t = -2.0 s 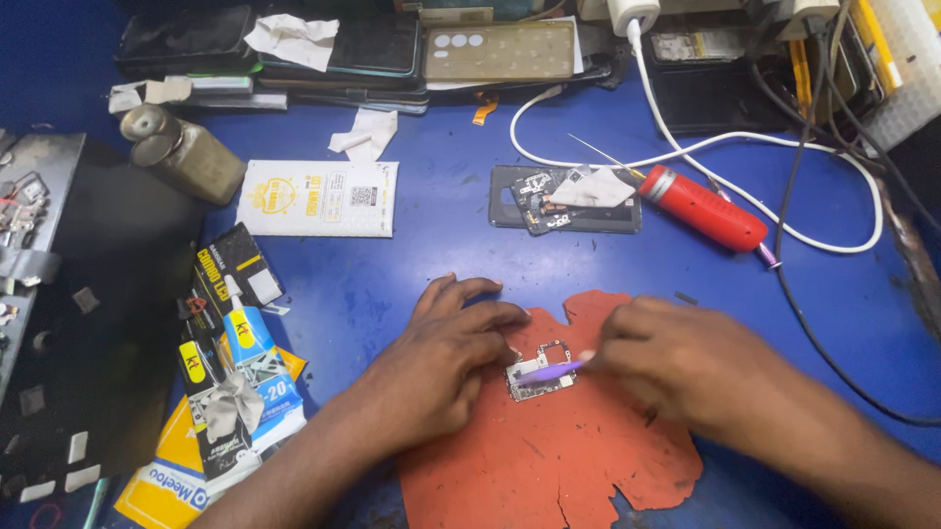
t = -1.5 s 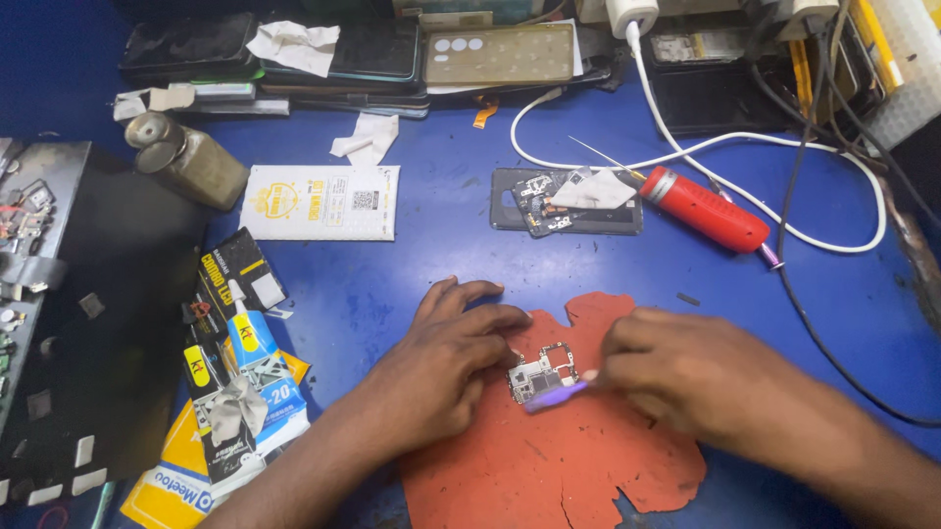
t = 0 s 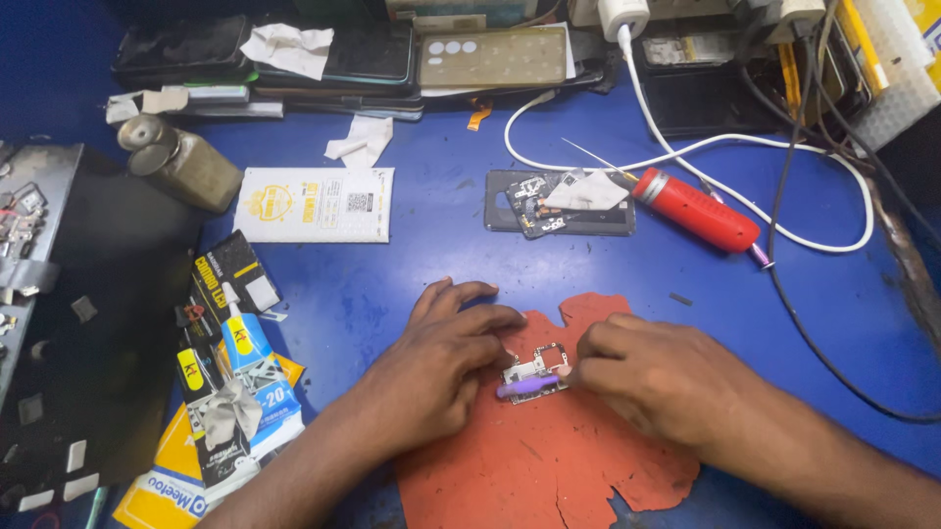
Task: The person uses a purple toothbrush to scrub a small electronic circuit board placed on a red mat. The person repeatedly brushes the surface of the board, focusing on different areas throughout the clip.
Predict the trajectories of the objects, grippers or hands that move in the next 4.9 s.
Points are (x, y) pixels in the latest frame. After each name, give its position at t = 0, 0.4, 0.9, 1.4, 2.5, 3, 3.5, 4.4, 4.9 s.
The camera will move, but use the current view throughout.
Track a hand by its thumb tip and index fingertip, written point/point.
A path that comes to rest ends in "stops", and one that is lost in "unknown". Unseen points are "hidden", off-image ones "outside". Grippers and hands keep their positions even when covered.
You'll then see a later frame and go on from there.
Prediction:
purple toothbrush: (535, 384) (544, 384) (552, 370) (549, 383) (560, 367) (543, 379) (559, 367) (571, 364) (539, 386)
right hand: (622, 391)/(602, 374) (629, 399)/(604, 382) (623, 395)/(595, 370) (622, 394)/(587, 375) (615, 375)/(596, 361) (629, 393)/(599, 373) (636, 375)/(611, 363) (638, 374)/(610, 355) (625, 393)/(594, 375)

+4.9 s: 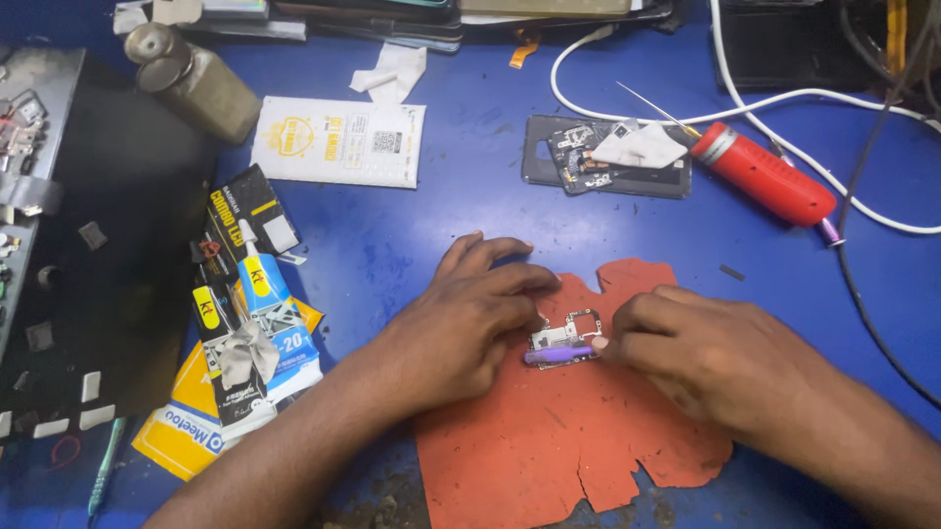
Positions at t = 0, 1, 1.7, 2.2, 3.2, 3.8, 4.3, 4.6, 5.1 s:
purple toothbrush: (566, 353) (584, 330) (586, 327) (559, 344) (576, 332) (568, 343) (561, 335) (576, 331) (581, 337)
right hand: (660, 367)/(627, 346) (651, 356)/(617, 326) (644, 341)/(622, 321) (629, 360)/(615, 344) (646, 349)/(613, 325) (649, 375)/(615, 344) (654, 358)/(629, 338) (660, 361)/(630, 337) (652, 355)/(623, 331)

